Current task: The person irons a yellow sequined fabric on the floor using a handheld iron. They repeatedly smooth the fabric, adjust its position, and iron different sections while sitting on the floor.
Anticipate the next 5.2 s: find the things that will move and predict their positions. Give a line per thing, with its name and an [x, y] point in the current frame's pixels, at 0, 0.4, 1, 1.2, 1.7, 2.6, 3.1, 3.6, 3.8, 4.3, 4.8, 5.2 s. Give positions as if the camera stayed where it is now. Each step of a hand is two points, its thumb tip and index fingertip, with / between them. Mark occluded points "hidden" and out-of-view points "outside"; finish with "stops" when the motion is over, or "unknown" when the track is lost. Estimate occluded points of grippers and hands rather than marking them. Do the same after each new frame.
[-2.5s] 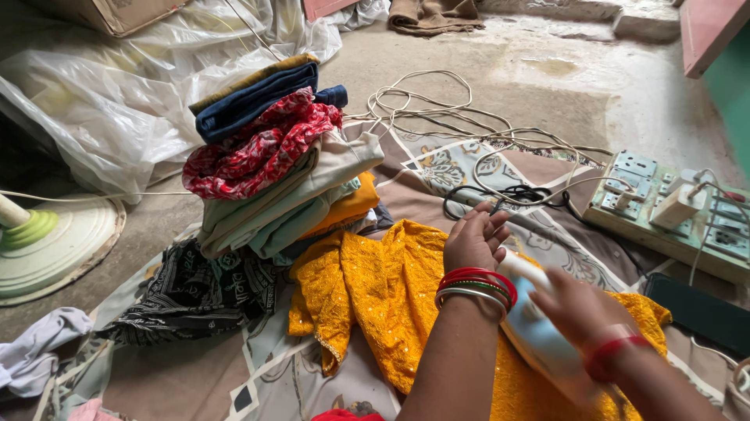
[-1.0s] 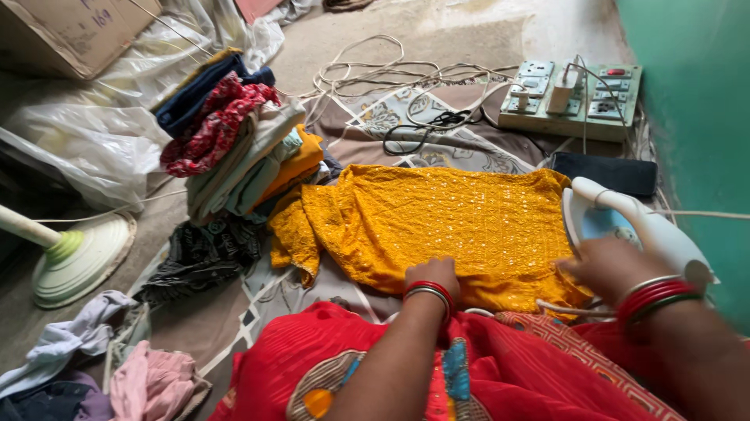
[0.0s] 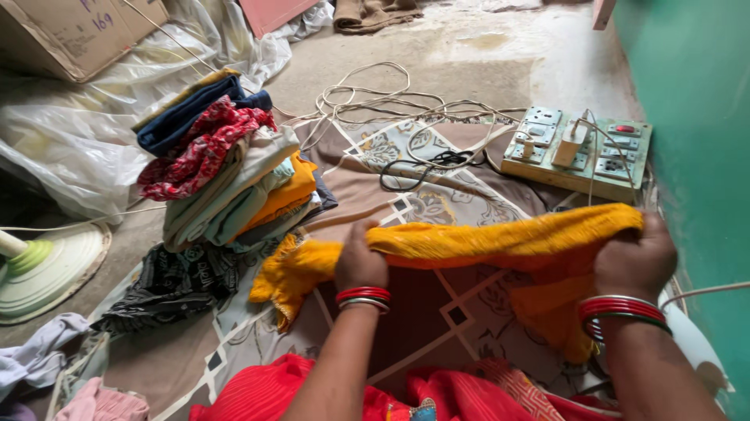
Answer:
yellow sequined garment: [463, 246] [445, 303] [421, 313] [424, 312] [426, 310] [432, 303] [431, 300] [425, 285] [425, 285] [432, 290] [438, 295] [428, 292]
blue and white electric iron: [691, 345] [691, 345] [691, 345] [691, 345] [691, 345] [691, 345] [691, 345] [691, 345] [691, 345] [691, 345] [691, 345] [612, 317]
left hand: [367, 249]/[373, 225] [401, 351]/[400, 339] [359, 261]/[352, 254] [359, 254]/[353, 244] [366, 279]/[359, 256] [401, 267]/[399, 250] [368, 252]/[370, 245] [400, 266]/[394, 230] [436, 332]/[426, 283] [453, 309]/[417, 290] [449, 331]/[436, 292] [448, 317]/[437, 279]
right hand: [631, 226]/[626, 215] [568, 335]/[566, 320] [467, 270]/[454, 245] [479, 266]/[469, 250] [485, 252]/[483, 225] [455, 271]/[454, 256] [477, 241]/[472, 231] [446, 271]/[443, 235] [442, 300]/[449, 268] [456, 324]/[475, 277] [525, 293]/[532, 260] [602, 302]/[609, 274]

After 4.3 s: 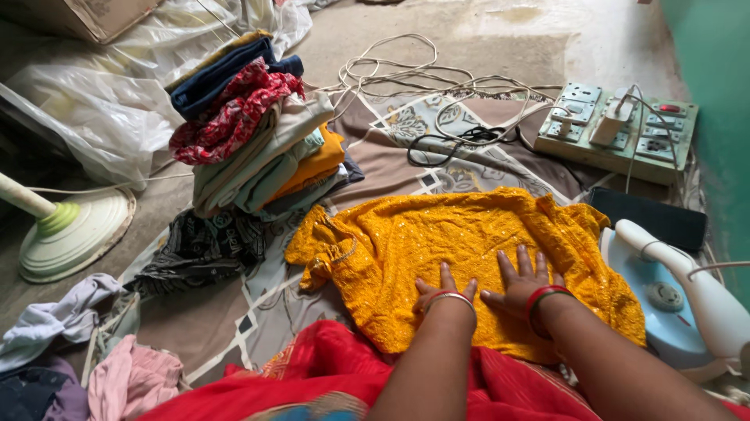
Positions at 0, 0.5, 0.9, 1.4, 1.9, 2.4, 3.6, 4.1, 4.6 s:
blue and white electric iron: [670, 295] [670, 295] [641, 272] [650, 287] [554, 240] [450, 258] [433, 246] [468, 243] [501, 291]
left hand: [478, 282]/[441, 263] [475, 301]/[462, 265] [478, 287]/[465, 251] [491, 287]/[481, 254] [459, 251]/[448, 228] [391, 224]/[383, 212] [396, 219]/[392, 208] [413, 217]/[412, 208] [420, 223]/[419, 212]
right hand: [481, 296]/[500, 252] [552, 267]/[559, 236] [633, 276]/[641, 249] [646, 275]/[658, 257] [558, 235]/[573, 196] [436, 235]/[432, 220] [410, 216]/[409, 201] [448, 206]/[453, 199] [477, 250]/[478, 228]

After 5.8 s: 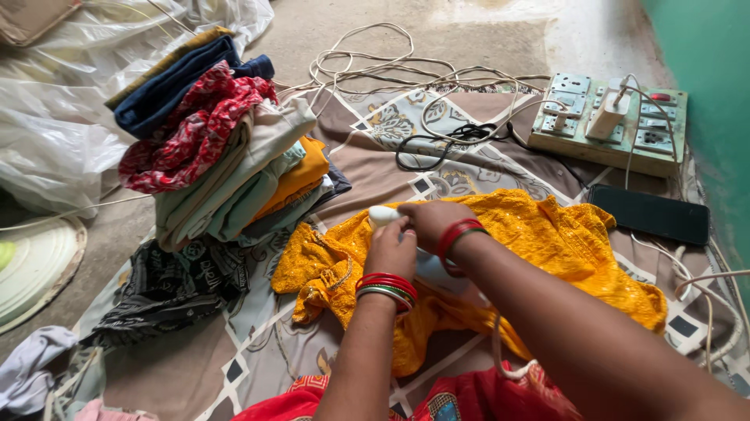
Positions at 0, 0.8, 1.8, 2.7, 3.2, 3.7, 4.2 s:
yellow sequined garment: [475, 269] [448, 275] [449, 250] [478, 297] [476, 298] [462, 313] [428, 298]
blue and white electric iron: [428, 248] [507, 277] [453, 162] stops
left hand: [410, 231]/[405, 218] [413, 252]/[409, 242] [426, 269]/[418, 258] [333, 294]/[337, 277] [301, 295]/[297, 286] [284, 326]/[277, 318] [316, 268]/[296, 263]
right hand: [407, 231]/[400, 214] [497, 257]/[495, 226] [460, 306]/[467, 297] [449, 372]/[447, 345] [483, 372]/[483, 368] [452, 395]/[448, 389] [408, 272]/[406, 259]

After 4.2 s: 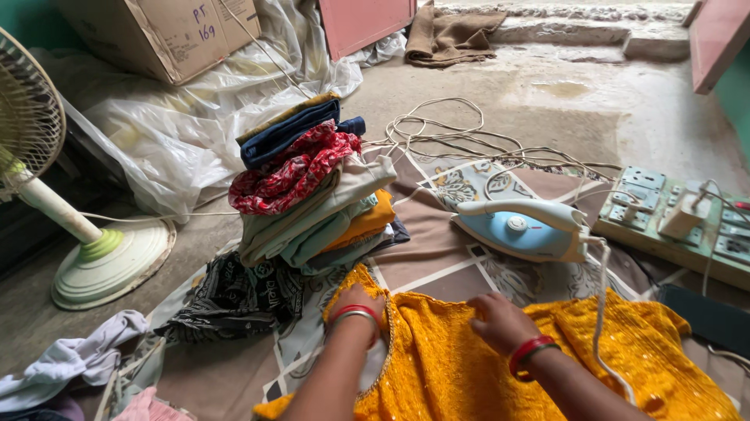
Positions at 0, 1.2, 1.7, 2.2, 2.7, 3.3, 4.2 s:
yellow sequined garment: [492, 357] [468, 324] [485, 325] [510, 334] [521, 342] [516, 351] [495, 338]
blue and white electric iron: [521, 229] [521, 229] [520, 226] [563, 223] [639, 214] [636, 248] [477, 359]
left hand: [381, 302]/[362, 293] [379, 212]/[376, 217] [428, 292]/[412, 262] [474, 290]/[470, 275] [522, 299]/[530, 275] [497, 265]/[489, 244] [375, 286]/[363, 291]
right hand: [471, 326]/[470, 313] [478, 286]/[477, 271] [519, 220]/[533, 205] [577, 216]/[599, 209] [660, 209]/[693, 202] [663, 249]/[693, 241] [480, 352]/[499, 338]

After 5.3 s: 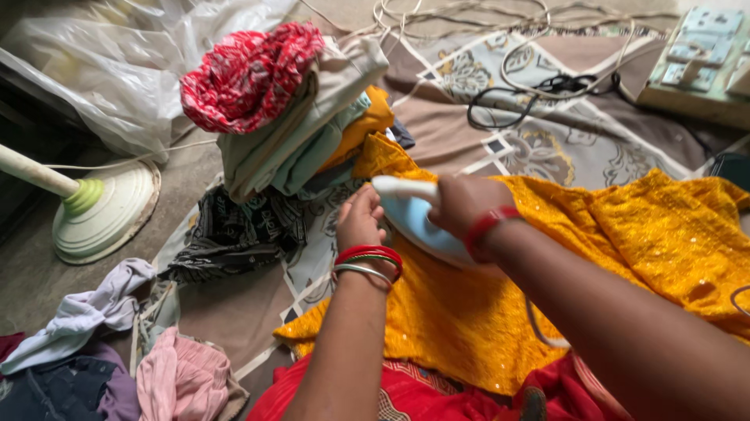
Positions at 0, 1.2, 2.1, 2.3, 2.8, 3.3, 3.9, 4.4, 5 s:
yellow sequined garment: [516, 269] [516, 269] [516, 269] [516, 269] [516, 269] [541, 257] [525, 256] [534, 271] [534, 271]
blue and white electric iron: [434, 220] [522, 272] [502, 269] [452, 223] [515, 293] [482, 291] [398, 311] [454, 342] [481, 303]
left hand: [371, 192]/[371, 187] [390, 191]/[393, 183] [373, 190]/[377, 180] [361, 191]/[365, 186] [378, 197]/[379, 192] [345, 306]/[329, 302] [313, 275]/[310, 283] [317, 226]/[316, 232] [381, 184]/[371, 175]
right hand: [432, 220]/[447, 206] [532, 264]/[552, 253] [511, 263]/[529, 252] [457, 223]/[469, 210] [520, 290]/[542, 275] [497, 285]/[507, 271] [406, 308]/[412, 291] [462, 341]/[466, 317] [486, 301]/[492, 281]

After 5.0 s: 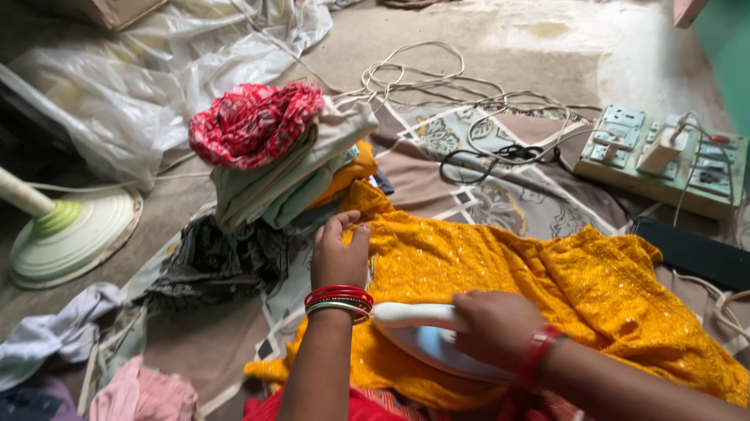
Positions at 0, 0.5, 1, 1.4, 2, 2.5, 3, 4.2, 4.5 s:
yellow sequined garment: [498, 304] [504, 299] [483, 292] [481, 281] [484, 278] [484, 276] [495, 273] [482, 294] [513, 328]
blue and white electric iron: [445, 339] [393, 320] [440, 295] [442, 285] [423, 260] [441, 281] [433, 241] [514, 191] [514, 191]
left hand: [363, 225]/[354, 217] [365, 239]/[353, 227] [340, 213]/[335, 198] [330, 227]/[326, 221] [356, 231]/[359, 229] [381, 169]/[372, 169] [393, 175]/[394, 178] [380, 276]/[382, 256] [403, 335]/[406, 323]
right hand: [450, 337]/[455, 319] [376, 316]/[382, 303] [452, 293]/[463, 278] [451, 285]/[462, 272] [425, 257]/[436, 245] [462, 291]/[478, 277] [425, 233]/[439, 220] [460, 266]/[452, 242] [522, 330]/[507, 303]

